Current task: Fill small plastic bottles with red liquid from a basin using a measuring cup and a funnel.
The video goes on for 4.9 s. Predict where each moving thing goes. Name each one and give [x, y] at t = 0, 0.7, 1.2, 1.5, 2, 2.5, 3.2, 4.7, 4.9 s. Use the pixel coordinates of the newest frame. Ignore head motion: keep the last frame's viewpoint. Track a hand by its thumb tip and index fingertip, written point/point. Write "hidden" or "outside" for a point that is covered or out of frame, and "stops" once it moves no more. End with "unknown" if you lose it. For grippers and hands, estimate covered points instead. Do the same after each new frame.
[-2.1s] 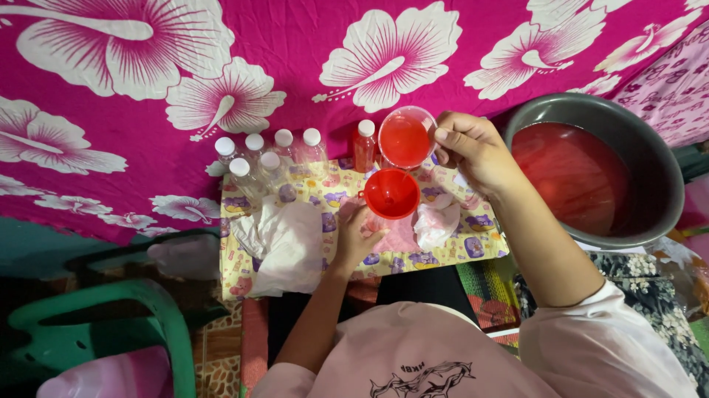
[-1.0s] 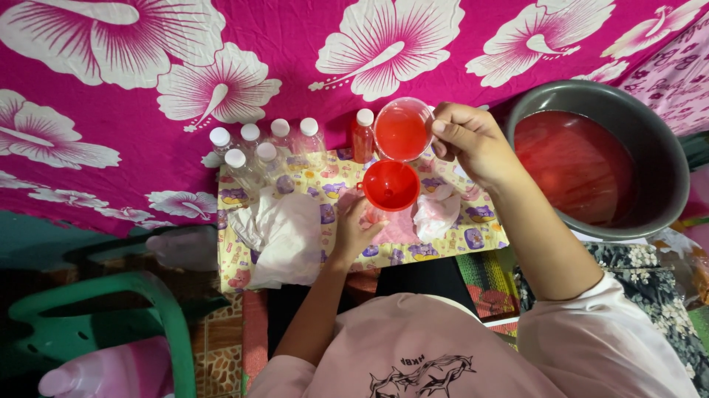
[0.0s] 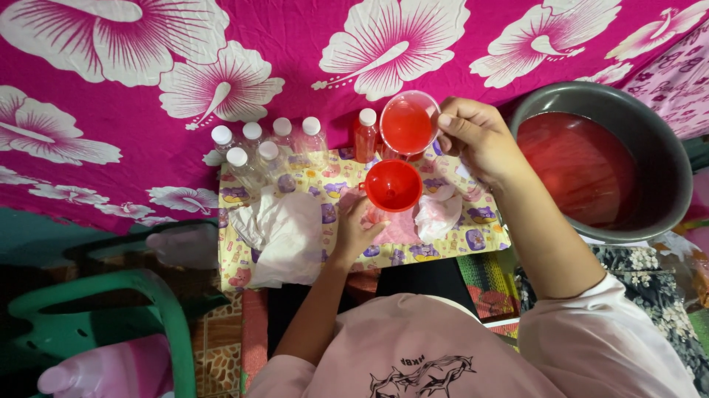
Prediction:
clear plastic measuring cup: [410, 123] [410, 113] [421, 124] [407, 124] [415, 116] [417, 119] [415, 114] [417, 110] [418, 109]
right hand: [439, 117]/[437, 134] [438, 106]/[436, 123] [452, 118]/[451, 135] [438, 118]/[437, 135] [444, 112]/[442, 129] [447, 114]/[445, 131] [446, 109]/[443, 127] [449, 105]/[446, 123] [449, 105]/[447, 122]

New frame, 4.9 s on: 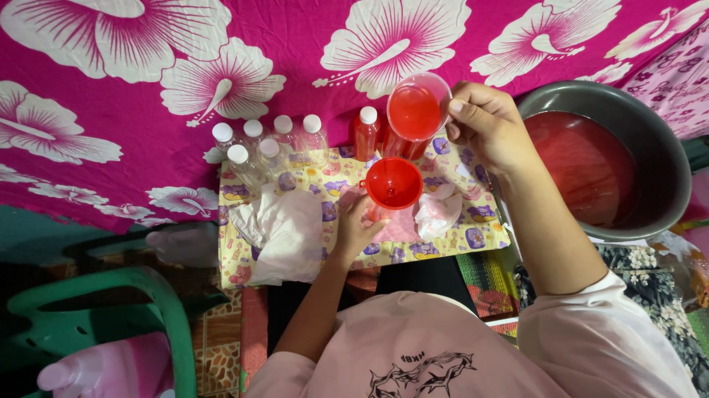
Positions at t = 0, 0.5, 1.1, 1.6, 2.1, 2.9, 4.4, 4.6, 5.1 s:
clear plastic measuring cup: [420, 107] [421, 106] [418, 109] [418, 111] [420, 116] [402, 164] stops
right hand: [451, 103]/[449, 120] [453, 103]/[450, 120] [449, 105]/[444, 122] [451, 105]/[445, 122] [451, 111]/[445, 128] [424, 163]/[423, 178] stops

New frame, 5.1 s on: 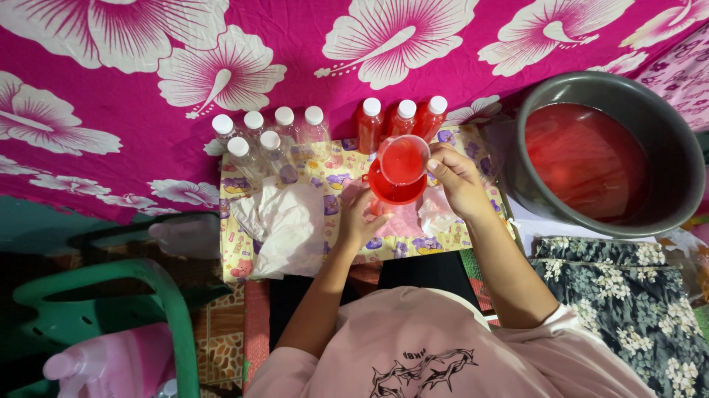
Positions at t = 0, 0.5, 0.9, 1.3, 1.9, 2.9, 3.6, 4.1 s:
clear plastic measuring cup: [403, 160] [404, 159] [405, 159] [407, 158] [408, 159] [407, 157] [407, 154] [411, 145]
right hand: [425, 161]/[424, 176] [427, 162]/[427, 177] [428, 162]/[428, 176] [430, 161]/[429, 176] [431, 161]/[430, 177] [431, 160]/[430, 175] [431, 156]/[428, 171] [435, 147]/[435, 162]

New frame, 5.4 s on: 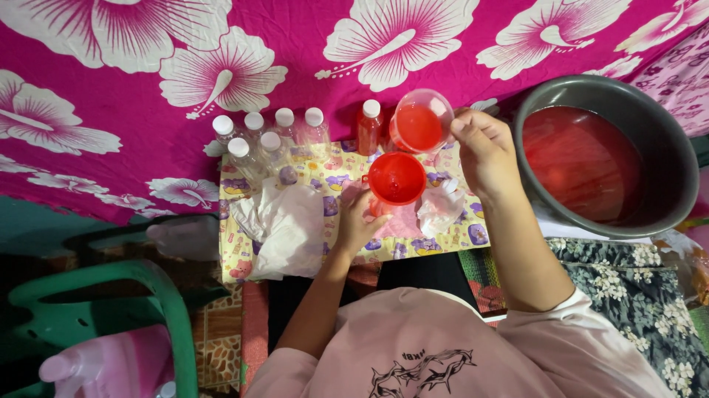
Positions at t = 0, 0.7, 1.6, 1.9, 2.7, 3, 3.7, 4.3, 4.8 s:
clear plastic measuring cup: [422, 122] [419, 137] [410, 135] [414, 126] [412, 128] [410, 138] [410, 149] stops
right hand: [451, 123]/[448, 140] [447, 138]/[444, 152] [435, 140]/[433, 155] [440, 132]/[436, 147] [438, 133]/[436, 148] [436, 143]/[435, 157] [432, 150]/[432, 163] stops

